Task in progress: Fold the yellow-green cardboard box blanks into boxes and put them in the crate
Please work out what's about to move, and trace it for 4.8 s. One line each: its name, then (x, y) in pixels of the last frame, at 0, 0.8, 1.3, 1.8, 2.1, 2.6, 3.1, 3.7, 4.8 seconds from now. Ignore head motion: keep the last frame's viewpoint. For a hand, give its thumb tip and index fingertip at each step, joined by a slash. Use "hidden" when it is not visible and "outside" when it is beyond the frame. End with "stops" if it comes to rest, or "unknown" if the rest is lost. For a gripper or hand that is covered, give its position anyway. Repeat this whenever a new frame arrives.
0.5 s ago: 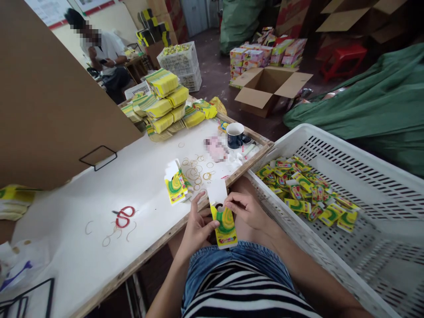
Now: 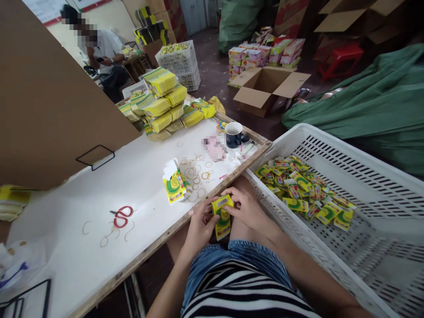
yellow-green cardboard box blank: (223, 216) (232, 199) hidden hidden hidden hidden hidden hidden hidden
yellow-green cardboard box blank: (174, 185) (174, 185) (174, 182) (208, 212) (212, 212) (216, 213) (220, 217) (220, 216) (309, 178)
left hand: (221, 215)/(218, 199) (216, 209)/(209, 192) (178, 205)/(181, 196) (201, 209)/(212, 200) (207, 208)/(213, 202) (213, 216)/(203, 195) (216, 217)/(211, 200) (220, 216)/(214, 198) (177, 200)/(180, 196)
right hand: (225, 207)/(221, 197) (241, 195)/(241, 192) (225, 198)/(218, 201) (216, 211)/(218, 205) (216, 211)/(216, 208) (221, 208)/(218, 191) (230, 195)/(228, 188) (223, 208)/(221, 196) (247, 188)/(243, 185)

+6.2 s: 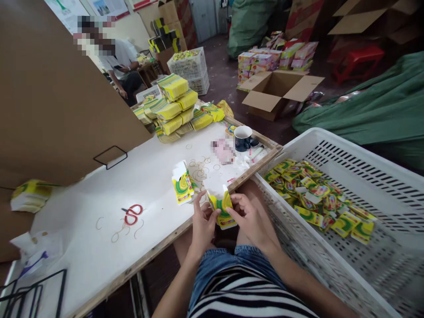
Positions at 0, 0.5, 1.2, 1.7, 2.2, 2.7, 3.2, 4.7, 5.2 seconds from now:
yellow-green cardboard box blank: (222, 209) (231, 221) (228, 218) (230, 217) hidden hidden hidden hidden hidden
yellow-green cardboard box blank: (182, 185) (182, 185) (182, 185) (182, 185) (184, 185) (220, 203) (223, 216) (231, 217) (229, 218)
left hand: (221, 208)/(205, 192) (228, 222)/(219, 196) (228, 217)/(226, 199) (231, 216)/(226, 199) (187, 202)/(188, 195) (205, 222)/(213, 212) (216, 217)/(225, 206) (229, 218)/(227, 200) (228, 217)/(224, 199)
right hand: (228, 208)/(229, 199) (232, 202)/(229, 204) (230, 212)/(227, 198) (232, 205)/(230, 200) (251, 192)/(249, 191) (233, 199)/(224, 206) (228, 208)/(227, 205) (234, 209)/(228, 200) (231, 210)/(229, 198)

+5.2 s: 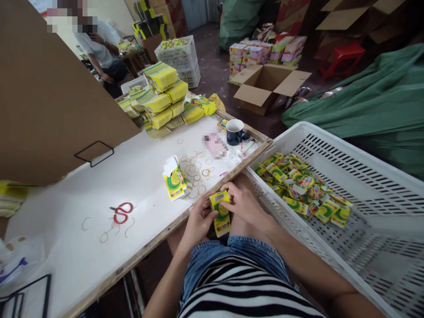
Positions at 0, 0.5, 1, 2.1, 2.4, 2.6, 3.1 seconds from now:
yellow-green cardboard box blank: (221, 212) (222, 212) (279, 168) hidden hidden hidden hidden
yellow-green cardboard box blank: (174, 181) (174, 181) (174, 181) (214, 205) (216, 210) (220, 219) (218, 212)
left hand: (220, 211)/(216, 193) (222, 211)/(216, 194) (173, 198)/(177, 193) (211, 202)/(211, 198) (213, 210)/(202, 190) (216, 219)/(210, 202) (218, 213)/(212, 195)
right hand: (223, 203)/(220, 192) (221, 196)/(220, 195) (244, 185)/(243, 187) (218, 204)/(221, 206) (219, 205)/(220, 186) (223, 203)/(218, 200) (225, 197)/(220, 188)

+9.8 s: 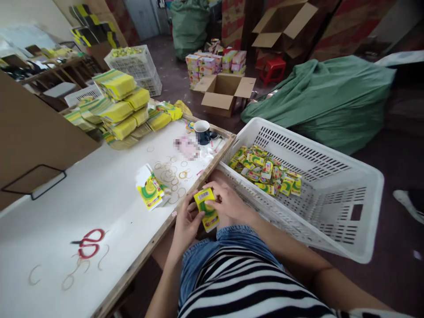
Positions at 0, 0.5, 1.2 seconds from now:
yellow-green cardboard box blank: (207, 208) (259, 162) (264, 166)
yellow-green cardboard box blank: (150, 189) (148, 191) (202, 199)
left hand: (205, 211)/(197, 192) (168, 204)/(156, 189) (198, 219)/(194, 205)
right hand: (209, 200)/(204, 190) (244, 169)/(245, 160) (205, 197)/(205, 194)

